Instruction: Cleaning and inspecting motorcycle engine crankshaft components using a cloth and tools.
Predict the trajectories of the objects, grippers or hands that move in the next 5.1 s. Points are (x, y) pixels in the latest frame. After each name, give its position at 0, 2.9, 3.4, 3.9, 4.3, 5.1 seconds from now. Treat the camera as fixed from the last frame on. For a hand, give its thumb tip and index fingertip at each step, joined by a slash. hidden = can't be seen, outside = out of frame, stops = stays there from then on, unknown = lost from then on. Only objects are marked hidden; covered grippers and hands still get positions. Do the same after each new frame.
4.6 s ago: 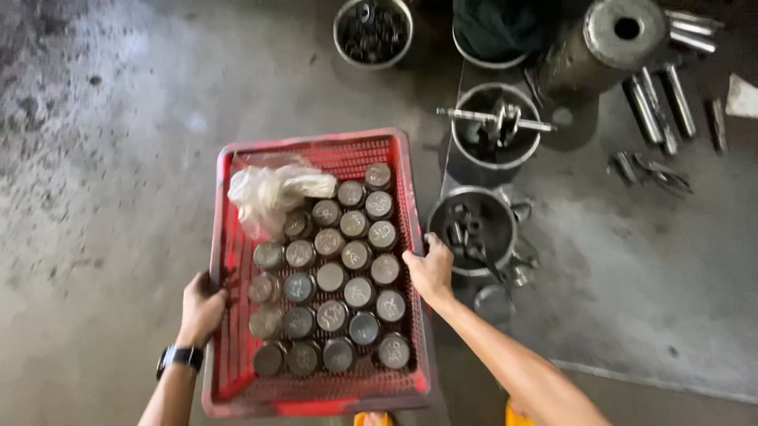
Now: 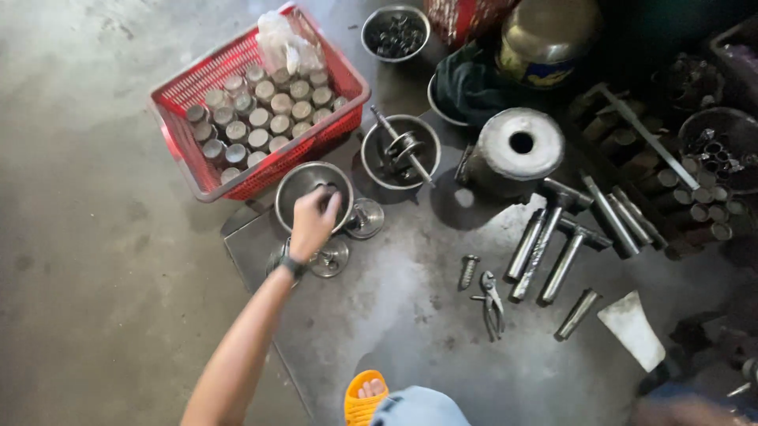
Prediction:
right hand: (707, 382)/(702, 363) outside unknown

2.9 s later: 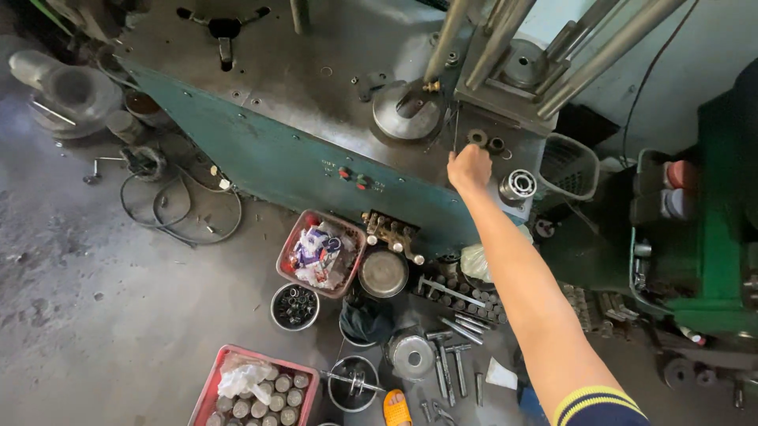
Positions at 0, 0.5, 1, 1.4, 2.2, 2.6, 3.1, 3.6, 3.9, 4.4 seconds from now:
thin metal scraper tool: (456, 134) (485, 99) (488, 369) outside outside outside outside outside outside outside
right hand: (451, 153)/(464, 158) (494, 116)/(501, 114) (521, 369)/(507, 357) outside outside outside outside outside outside outside

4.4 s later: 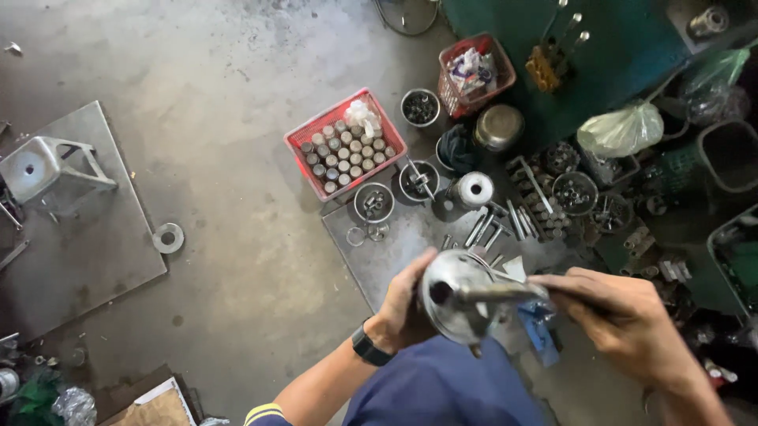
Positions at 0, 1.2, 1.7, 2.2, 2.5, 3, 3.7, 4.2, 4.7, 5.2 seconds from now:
crankshaft half (steel disc with shaft): (459, 296) (253, 297) (208, 316) (193, 322) (200, 327) (217, 339) (220, 347) (216, 351) (215, 349) (222, 354)
thin metal scraper tool: (512, 279) (271, 333) (232, 324) (245, 320) (241, 318) (214, 323) (212, 329) (214, 328) (224, 328) (225, 337)
left hand: (435, 252)/(483, 265) (215, 293)/(248, 285) (170, 304)/(208, 281) (154, 304)/(208, 290) (159, 307)/(222, 295) (179, 287)/(245, 313) (192, 288)/(241, 319) (193, 291)/(235, 326) (193, 291)/(236, 328) (198, 297)/(242, 333)
right hand: (559, 308)/(534, 282) (286, 359)/(278, 339) (241, 342)/(237, 322) (251, 337)/(253, 329) (253, 338)/(248, 325) (242, 343)/(219, 323) (241, 342)/(219, 323) (240, 344)/(217, 328) (261, 349)/(222, 331) (256, 348)/(243, 332)

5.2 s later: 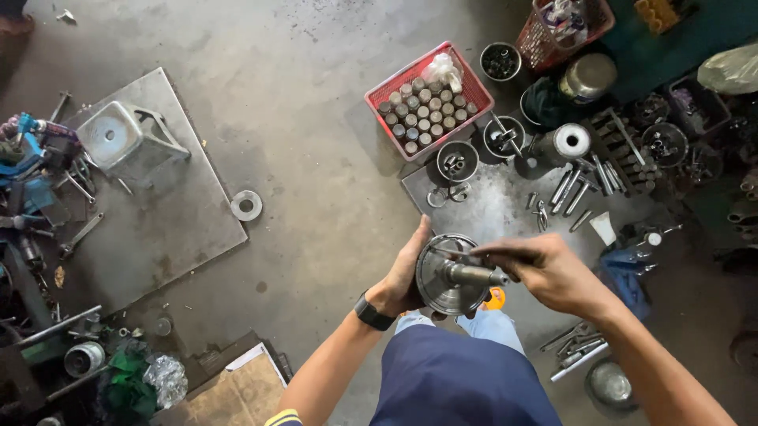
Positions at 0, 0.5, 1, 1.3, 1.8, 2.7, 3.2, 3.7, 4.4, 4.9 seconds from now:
crankshaft half (steel disc with shaft): (452, 273) (456, 281) (454, 288) (439, 270) (405, 260) (376, 264) (396, 260) (407, 264) (416, 271) (421, 282)
thin metal scraper tool: (462, 253) (475, 259) (471, 262) (496, 233) (437, 231) (430, 266) (441, 270) (437, 248) (439, 244) (429, 252)
left hand: (419, 217)/(468, 252) (426, 219)/(472, 260) (424, 225)/(468, 262) (407, 218)/(460, 250) (365, 253)/(415, 245) (333, 257)/(385, 233) (354, 251)/(399, 229) (364, 247)/(413, 237) (377, 236)/(424, 239) (391, 236)/(435, 251)
right hand: (504, 260)/(486, 246) (506, 265)/(485, 250) (498, 269)/(475, 258) (502, 261)/(488, 235) (413, 242)/(412, 242) (448, 282)/(438, 264) (455, 278)/(444, 258) (466, 267)/(450, 252) (480, 257)/(446, 242) (479, 258)/(439, 248)

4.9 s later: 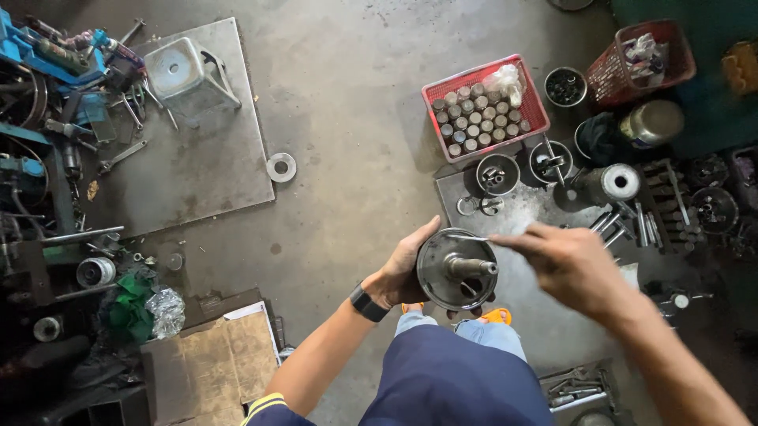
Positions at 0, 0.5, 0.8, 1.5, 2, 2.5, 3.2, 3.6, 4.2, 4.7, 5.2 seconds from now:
crankshaft half (steel disc with shaft): (456, 269) (460, 269) (458, 269) (451, 270) (437, 243) (426, 236) (410, 213) (402, 210) (417, 217) (425, 221) (421, 224)
thin metal scraper tool: (476, 239) (479, 244) (481, 245) (485, 237) (468, 222) (471, 230) (461, 234) (447, 266) (460, 248) (457, 257) (461, 277)
left hand: (437, 217)/(478, 243) (439, 218)/(478, 245) (439, 220)/(479, 246) (437, 222)/(471, 246) (407, 214)/(445, 218) (397, 211)/(436, 212) (389, 214)/(411, 181) (383, 218)/(408, 180) (399, 225)/(429, 198) (402, 229)/(441, 201) (375, 208)/(446, 195)
right hand: (525, 257)/(489, 237) (533, 259)/(489, 239) (528, 261)/(490, 241) (526, 256)/(499, 237) (513, 255)/(486, 224) (505, 253)/(485, 227) (474, 250)/(470, 242) (457, 278)/(446, 265) (488, 268)/(463, 242) (488, 270)/(467, 254) (478, 296)/(469, 285)

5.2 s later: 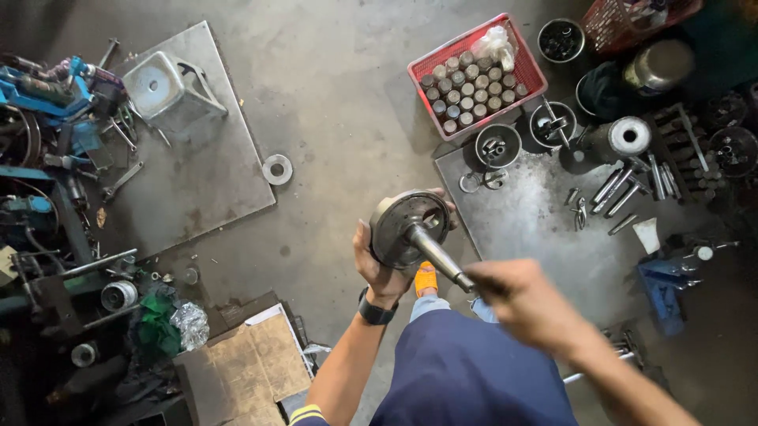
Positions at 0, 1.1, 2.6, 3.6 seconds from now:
crankshaft half (steel disc with shaft): (410, 230) (410, 233) (429, 253) (448, 244)
thin metal scraper tool: (462, 273) (477, 255) (483, 240) (496, 218)
left hand: (358, 220)/(433, 194) (373, 232)/(409, 204) (392, 238)/(433, 224) (411, 205)/(460, 209)
right hand: (482, 291)/(471, 281) (489, 273)/(477, 253) (525, 266)/(499, 242) (530, 236)/(512, 216)

